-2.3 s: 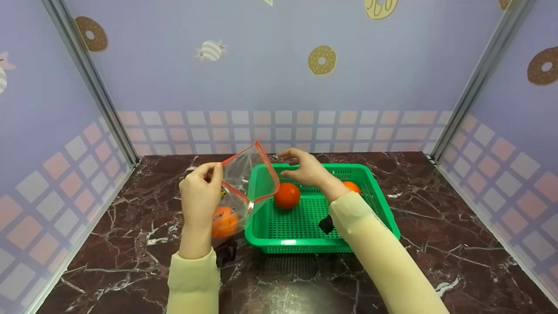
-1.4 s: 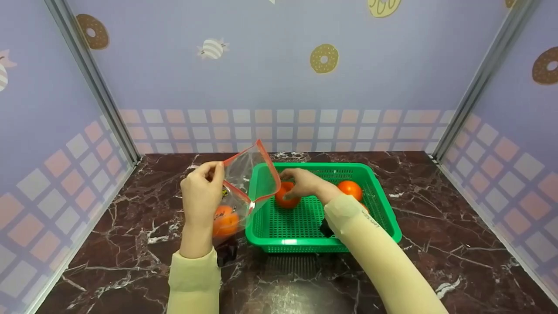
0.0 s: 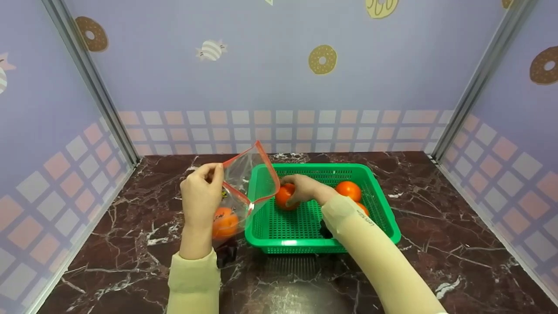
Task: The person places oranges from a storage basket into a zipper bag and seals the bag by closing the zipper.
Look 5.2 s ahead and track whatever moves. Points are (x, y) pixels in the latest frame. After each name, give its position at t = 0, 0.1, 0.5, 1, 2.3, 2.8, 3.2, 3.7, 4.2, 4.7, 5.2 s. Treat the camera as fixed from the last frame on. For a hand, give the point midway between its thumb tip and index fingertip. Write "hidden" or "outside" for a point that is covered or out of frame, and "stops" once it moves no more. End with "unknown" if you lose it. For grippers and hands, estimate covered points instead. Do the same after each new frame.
clear zipper bag with red seal: (241, 194) (241, 194) (240, 194) (240, 194) (240, 193) (240, 194) (239, 194) (238, 196) (240, 196) (239, 195) (226, 186)
orange: (287, 197) (287, 197) (286, 194) (283, 183) (285, 157) (275, 160) (264, 167) (258, 177) (231, 209) (231, 208) (235, 195)
left hand: (219, 163) (219, 163) (219, 162) (218, 163) (219, 162) (219, 162) (217, 161) (217, 161) (216, 161) (213, 160) (186, 153)
right hand: (279, 192) (279, 192) (278, 189) (278, 176) (283, 148) (272, 153) (260, 163) (253, 173) (259, 168) (270, 195) (266, 173)

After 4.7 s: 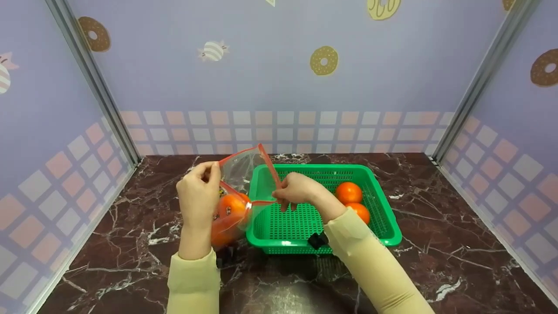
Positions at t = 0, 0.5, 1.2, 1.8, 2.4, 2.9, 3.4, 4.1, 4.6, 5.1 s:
clear zipper bag with red seal: (240, 195) (228, 186) (235, 192) stops
orange: (232, 208) (237, 195) (218, 205) stops
left hand: (214, 161) (188, 154) (203, 158) (209, 159) (211, 159) stops
right hand: (271, 195) (267, 174) (266, 183) (269, 183) (293, 187) (315, 192) (330, 199) (339, 210) (340, 216) (338, 215)

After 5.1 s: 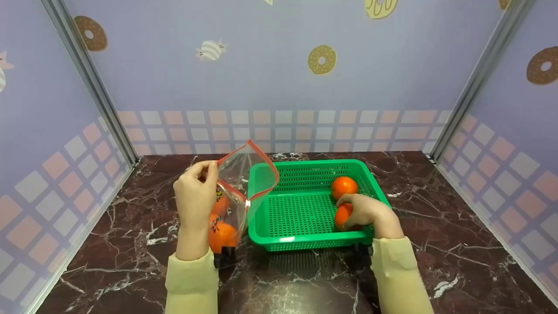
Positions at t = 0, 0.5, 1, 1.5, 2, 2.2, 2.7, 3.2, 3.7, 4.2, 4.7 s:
orange: (347, 217) (345, 214) (336, 206) (330, 195) (322, 185) (319, 183) (311, 177) (296, 166) (280, 163) (266, 169) (258, 178)
right hand: (337, 214) (335, 210) (329, 201) (322, 189) (316, 178) (314, 176) (306, 172) (291, 161) (273, 159) (258, 166) (254, 170)

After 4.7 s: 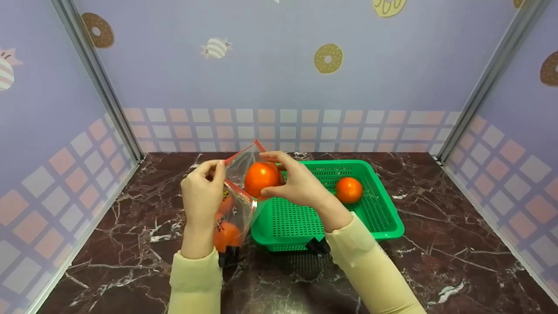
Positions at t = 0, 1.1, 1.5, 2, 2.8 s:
orange: (262, 180) (234, 207) (233, 206) (233, 206) hidden
right hand: (259, 170) (263, 170) (269, 166) (284, 157) unknown

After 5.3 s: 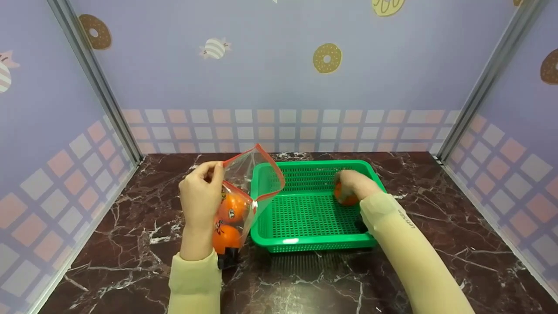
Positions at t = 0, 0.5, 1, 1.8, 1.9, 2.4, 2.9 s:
orange: (346, 193) (345, 192) (339, 185) (324, 174) (323, 173) (318, 166) hidden
right hand: (333, 188) (333, 187) (327, 181) (317, 166) (316, 165) (312, 157) unknown

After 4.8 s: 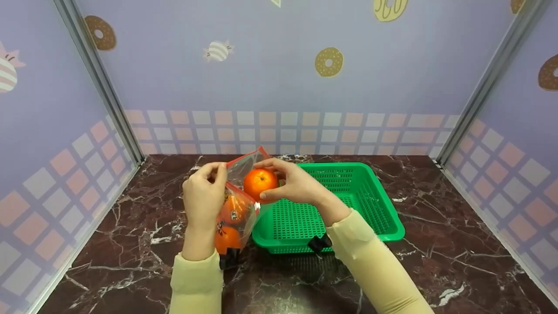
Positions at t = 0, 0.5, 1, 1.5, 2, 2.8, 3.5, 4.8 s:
clear zipper bag with red seal: (242, 200) (242, 201) (240, 201) (239, 201) (235, 198) (228, 195) (220, 200) (222, 200)
orange: (261, 184) (253, 189) (237, 208) (236, 208) (231, 206) (219, 203) (209, 200) (207, 199)
left hand: (223, 161) (222, 162) (221, 161) (221, 161) (219, 160) (223, 178) (195, 165) (176, 165)
right hand: (254, 177) (251, 179) (254, 195) (251, 206) (244, 198) (224, 173) (221, 162) (264, 154)

